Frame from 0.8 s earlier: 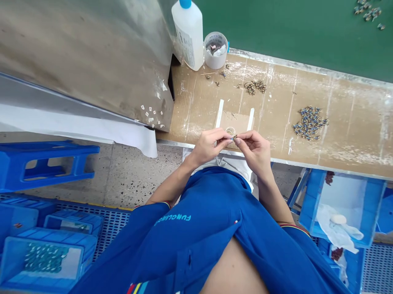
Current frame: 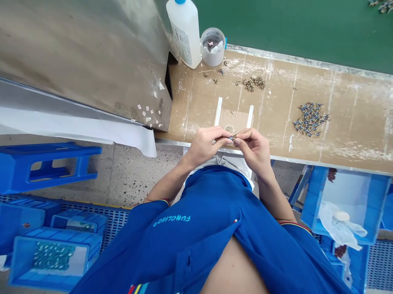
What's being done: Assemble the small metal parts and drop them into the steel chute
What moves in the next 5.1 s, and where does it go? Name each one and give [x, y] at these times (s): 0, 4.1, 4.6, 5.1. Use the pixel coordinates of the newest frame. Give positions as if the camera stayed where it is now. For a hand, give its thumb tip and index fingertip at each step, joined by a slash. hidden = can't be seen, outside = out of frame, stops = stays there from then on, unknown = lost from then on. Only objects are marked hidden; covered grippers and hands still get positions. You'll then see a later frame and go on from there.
thin glue applicator stick: hidden [264, 103] [257, 123] [231, 132]
left hand: [231, 139]/[231, 140] [183, 152]/[178, 157] [222, 146]/[219, 145] [222, 145]/[218, 144]
right hand: [233, 140]/[236, 142] [266, 106]/[259, 106] [260, 123]/[255, 123] [231, 132]/[229, 132]

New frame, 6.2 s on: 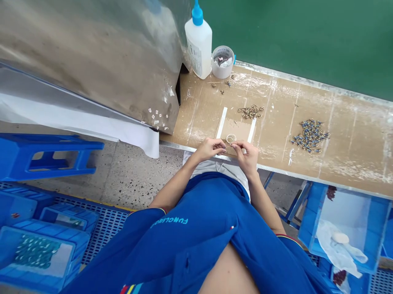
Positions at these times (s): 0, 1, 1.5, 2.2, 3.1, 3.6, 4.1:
thin glue applicator stick: [230, 145] [237, 138] [245, 120] [243, 123] hidden hidden hidden
small brass metal part: hidden hidden hidden [247, 124] [234, 143] [232, 147] [232, 147]
small blue insert piece: [225, 149] [225, 149] [224, 147] [224, 144] [232, 144] [230, 148] [230, 147]
left hand: [226, 151]/[224, 150] [225, 151]/[222, 150] [226, 149]/[222, 149] [225, 147]/[224, 145] [233, 144]/[233, 146] [231, 146]/[229, 151] [232, 149]/[232, 148]
right hand: [232, 143]/[229, 148] [239, 137]/[236, 141] [247, 121]/[243, 122] [248, 121]/[246, 123] [236, 144]/[235, 143] [232, 149]/[233, 151] [234, 149]/[233, 148]

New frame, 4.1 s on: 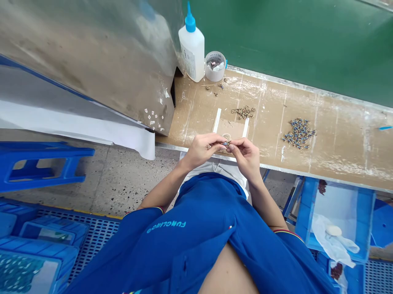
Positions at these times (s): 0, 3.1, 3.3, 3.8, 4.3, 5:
thin glue applicator stick: hidden hidden hidden [244, 141] [225, 137] [228, 140]
small blue insert piece: hidden hidden [132, 155] [214, 144] [219, 145] [220, 146]
left hand: [227, 145]/[227, 146] [118, 99]/[113, 106] [137, 155]/[130, 153] [214, 143]/[214, 146] [220, 147]/[220, 147] [220, 147]/[221, 147]
right hand: [229, 145]/[229, 146] [295, 143]/[289, 147] [296, 144]/[291, 148] [248, 139]/[246, 138] [227, 136]/[224, 137] [232, 137]/[229, 140]

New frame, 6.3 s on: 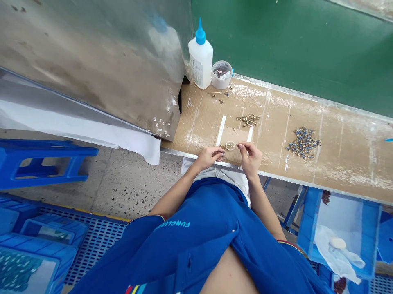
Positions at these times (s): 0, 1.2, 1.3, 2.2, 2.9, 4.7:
thin glue applicator stick: [235, 145] [236, 136] hidden hidden hidden hidden
small brass metal part: hidden [236, 146] [236, 147] [232, 154] [235, 154] hidden
small blue insert piece: [224, 152] [227, 148] [229, 149] [230, 154] [234, 154] hidden
left hand: [224, 155]/[225, 155] [226, 150]/[229, 150] [229, 151]/[231, 151] [229, 152]/[229, 157] [234, 153]/[232, 158] [150, 119]/[141, 121]
right hand: [239, 144]/[236, 146] [237, 146]/[237, 144] [236, 148]/[236, 147] [232, 154]/[233, 157] [237, 155]/[236, 157] [299, 153]/[296, 154]

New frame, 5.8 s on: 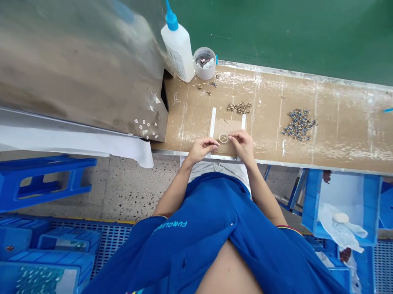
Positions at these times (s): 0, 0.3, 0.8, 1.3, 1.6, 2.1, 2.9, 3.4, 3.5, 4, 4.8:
thin glue applicator stick: [227, 136] [223, 136] [228, 135] [223, 143] [222, 142] [221, 142] [232, 127] [247, 112] [250, 112] hidden hidden
small brass metal part: hidden hidden hidden hidden hidden hidden hidden [248, 111] [251, 112] [229, 145] [227, 148]
left hand: [220, 147]/[218, 147] [219, 145]/[218, 145] [220, 148]/[220, 147] [221, 148]/[221, 148] [220, 149]/[220, 148] [220, 148]/[221, 148] [220, 148]/[220, 148] [219, 148]/[220, 148] [219, 148]/[220, 148] [226, 148]/[225, 150] [225, 147]/[223, 154]
right hand: [228, 136]/[228, 137] [225, 136]/[223, 138] [228, 135]/[228, 139] [225, 141]/[224, 144] [224, 142]/[223, 146] [223, 143]/[222, 147] [237, 128]/[234, 128] [250, 112]/[247, 114] [250, 113]/[248, 116] [229, 145]/[229, 145] [228, 148]/[230, 152]

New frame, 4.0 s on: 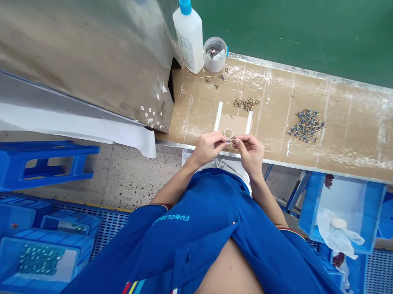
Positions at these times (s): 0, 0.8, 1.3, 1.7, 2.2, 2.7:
small brass metal part: [233, 140] [232, 143] [232, 146] [234, 143] [232, 149] [231, 147]
small blue insert piece: [230, 141] [230, 144] [230, 147] [232, 144] [230, 149] [229, 148]
right hand: [234, 139]/[234, 140] [233, 142]/[234, 147] [234, 145]/[235, 149] [235, 145]/[236, 147] [232, 149]/[236, 154] [232, 147]/[234, 152]

